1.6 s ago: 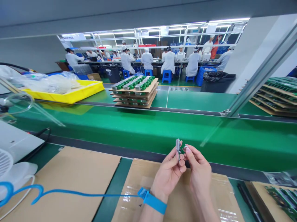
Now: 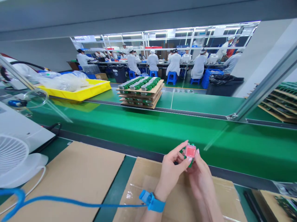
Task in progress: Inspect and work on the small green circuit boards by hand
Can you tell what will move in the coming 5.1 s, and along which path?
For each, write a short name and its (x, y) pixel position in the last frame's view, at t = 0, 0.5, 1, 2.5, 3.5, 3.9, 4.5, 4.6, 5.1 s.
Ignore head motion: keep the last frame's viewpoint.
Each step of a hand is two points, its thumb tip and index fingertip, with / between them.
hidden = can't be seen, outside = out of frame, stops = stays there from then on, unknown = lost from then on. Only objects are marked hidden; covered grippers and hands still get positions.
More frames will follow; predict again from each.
left hand: (192, 159)/(186, 142) (191, 158)/(185, 141) (194, 160)/(185, 141) (189, 161)/(184, 141) (188, 152)/(191, 145) (191, 155)/(191, 144) (194, 159)/(191, 144) stops
right hand: (196, 150)/(187, 149) (194, 150)/(187, 150) (195, 150)/(188, 151) (189, 151)/(188, 149) (198, 153)/(197, 148) (198, 154)/(197, 147) stops

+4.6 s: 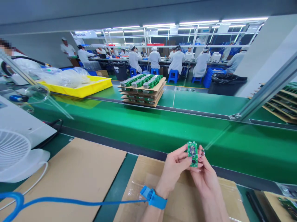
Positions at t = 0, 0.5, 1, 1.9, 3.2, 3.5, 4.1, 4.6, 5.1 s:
left hand: (198, 158)/(194, 144) (198, 159)/(195, 144) (197, 157)/(194, 143) (195, 155)/(193, 144) (192, 155)/(189, 144) stops

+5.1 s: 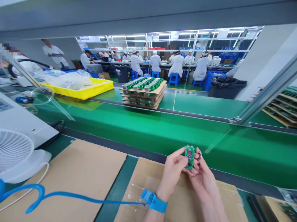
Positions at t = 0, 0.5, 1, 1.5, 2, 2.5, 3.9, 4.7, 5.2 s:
small green circuit board with display: (189, 158) (189, 158) (189, 157) (193, 157) (196, 158) (195, 158) (192, 157) (186, 153) (184, 152)
silver coin cell battery: (200, 156) (200, 156) (200, 156) (204, 158) (207, 162) (206, 161) (202, 158) stops
left hand: (191, 156)/(189, 146) (192, 156)/(188, 146) (191, 156)/(188, 145) (194, 159)/(194, 146) (198, 162)/(198, 150) (196, 162)/(196, 149) (189, 153)/(192, 145) (183, 149)/(190, 147) (179, 148)/(189, 148)
right hand: (199, 154)/(196, 149) (198, 154)/(196, 149) (199, 153)/(195, 148) (202, 154)/(200, 149) (206, 156)/(203, 152) (205, 158)/(203, 152) (203, 154)/(198, 149) (204, 153)/(202, 150) (205, 153)/(204, 150)

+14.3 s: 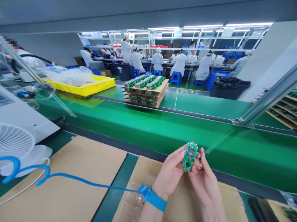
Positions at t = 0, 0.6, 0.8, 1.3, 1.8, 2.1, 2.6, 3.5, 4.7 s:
small green circuit board with display: (190, 157) (190, 157) (190, 157) (187, 155) (185, 152) (186, 153) (187, 154) (187, 153) (186, 151)
left hand: (185, 151)/(192, 143) (186, 151)/(193, 143) (185, 151)/(194, 143) (183, 149)/(193, 148) (181, 146)/(189, 143) (183, 147)/(188, 142) (183, 149)/(189, 144) stops
right hand: (202, 155)/(200, 149) (201, 154)/(199, 148) (202, 154)/(199, 149) (201, 154)/(200, 150) (193, 154)/(194, 147) (192, 154)/(193, 147) (192, 154)/(193, 147) (196, 152)/(196, 150) (193, 155)/(191, 154)

